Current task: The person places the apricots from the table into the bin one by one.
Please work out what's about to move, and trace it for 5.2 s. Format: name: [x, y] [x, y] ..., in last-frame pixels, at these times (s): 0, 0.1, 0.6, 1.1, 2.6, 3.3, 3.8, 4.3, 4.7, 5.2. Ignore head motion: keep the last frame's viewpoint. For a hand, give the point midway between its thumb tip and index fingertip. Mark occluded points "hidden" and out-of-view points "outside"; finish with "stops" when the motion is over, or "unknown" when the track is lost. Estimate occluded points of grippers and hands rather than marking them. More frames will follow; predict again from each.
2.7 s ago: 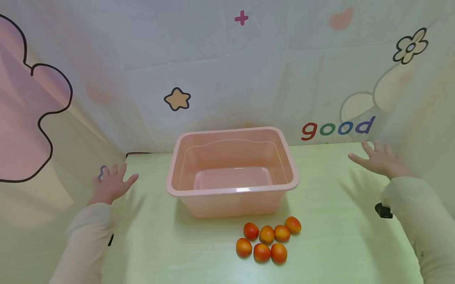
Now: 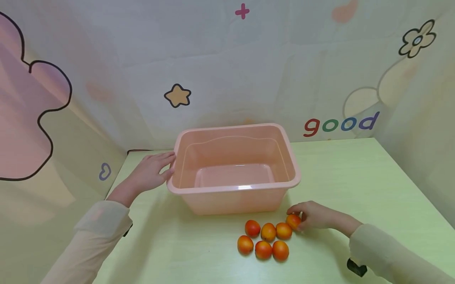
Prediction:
orange-red apricot: [294, 222] [294, 222] [297, 215] [292, 198] [241, 144] [243, 159] [229, 180] [229, 180] hidden hidden
right hand: [289, 217] [289, 217] [293, 213] [288, 198] [247, 148] [249, 162] [247, 156] [257, 144] [266, 163] [276, 201]

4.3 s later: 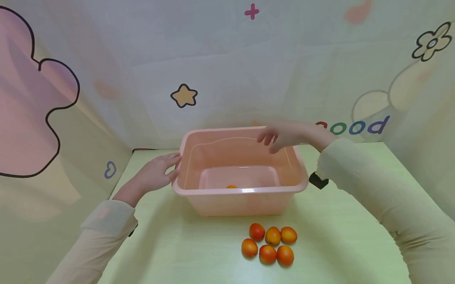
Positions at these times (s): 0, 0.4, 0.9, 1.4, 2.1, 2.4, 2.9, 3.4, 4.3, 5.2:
orange-red apricot: [289, 235] [289, 235] [289, 235] [289, 235] [290, 238] [291, 238] [292, 233] [287, 226] [266, 173] [249, 143]
right hand: [263, 147] [273, 166] [283, 206] [286, 225] [287, 233] [288, 234] [289, 231] [285, 226] [266, 174] [249, 145]

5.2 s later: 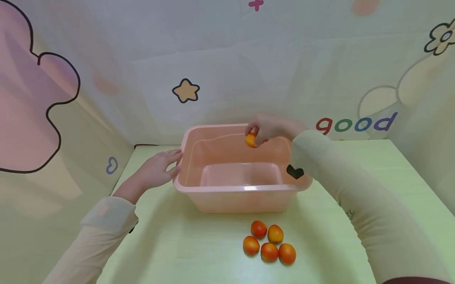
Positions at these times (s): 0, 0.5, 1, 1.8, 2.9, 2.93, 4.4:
orange-red apricot: [252, 140] [253, 148] [253, 160] [258, 172] stops
right hand: [252, 142] [255, 150] [258, 159] [251, 148] [266, 160] [266, 162] [274, 226]

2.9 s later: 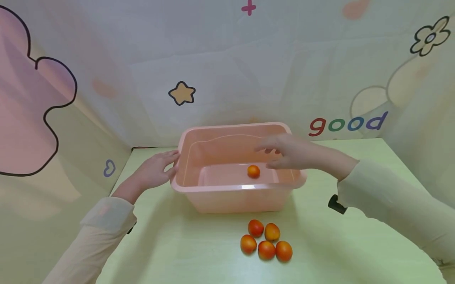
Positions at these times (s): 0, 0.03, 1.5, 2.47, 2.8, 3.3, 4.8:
yellow-orange apricot: [272, 232] [272, 232] [272, 231] [273, 226] [274, 223] [270, 210] [242, 141]
right hand: [260, 159] [260, 161] [270, 224] [273, 224] [274, 222] [269, 209] [246, 146]

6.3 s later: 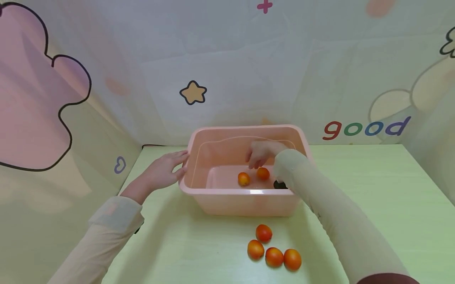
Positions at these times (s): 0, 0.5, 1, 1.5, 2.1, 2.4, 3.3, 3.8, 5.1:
red apricot: [264, 234] [264, 234] [264, 234] [264, 234] [264, 234] [264, 234] [264, 233] [264, 229] [261, 184]
right hand: [248, 163] [254, 150] [263, 156] [266, 184] [269, 216] [271, 223] [265, 229] [265, 228] [264, 183]

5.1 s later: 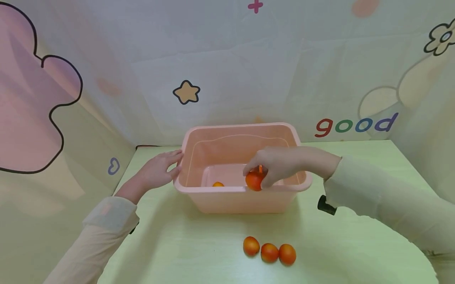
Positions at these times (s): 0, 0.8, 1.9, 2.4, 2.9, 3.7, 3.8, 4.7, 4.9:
red apricot: [255, 181] [246, 151] [242, 155] [246, 165] [248, 177] stops
right hand: [257, 180] [248, 152] [244, 155] [247, 162] [243, 158] [248, 152] [249, 155] [250, 198] [248, 208]

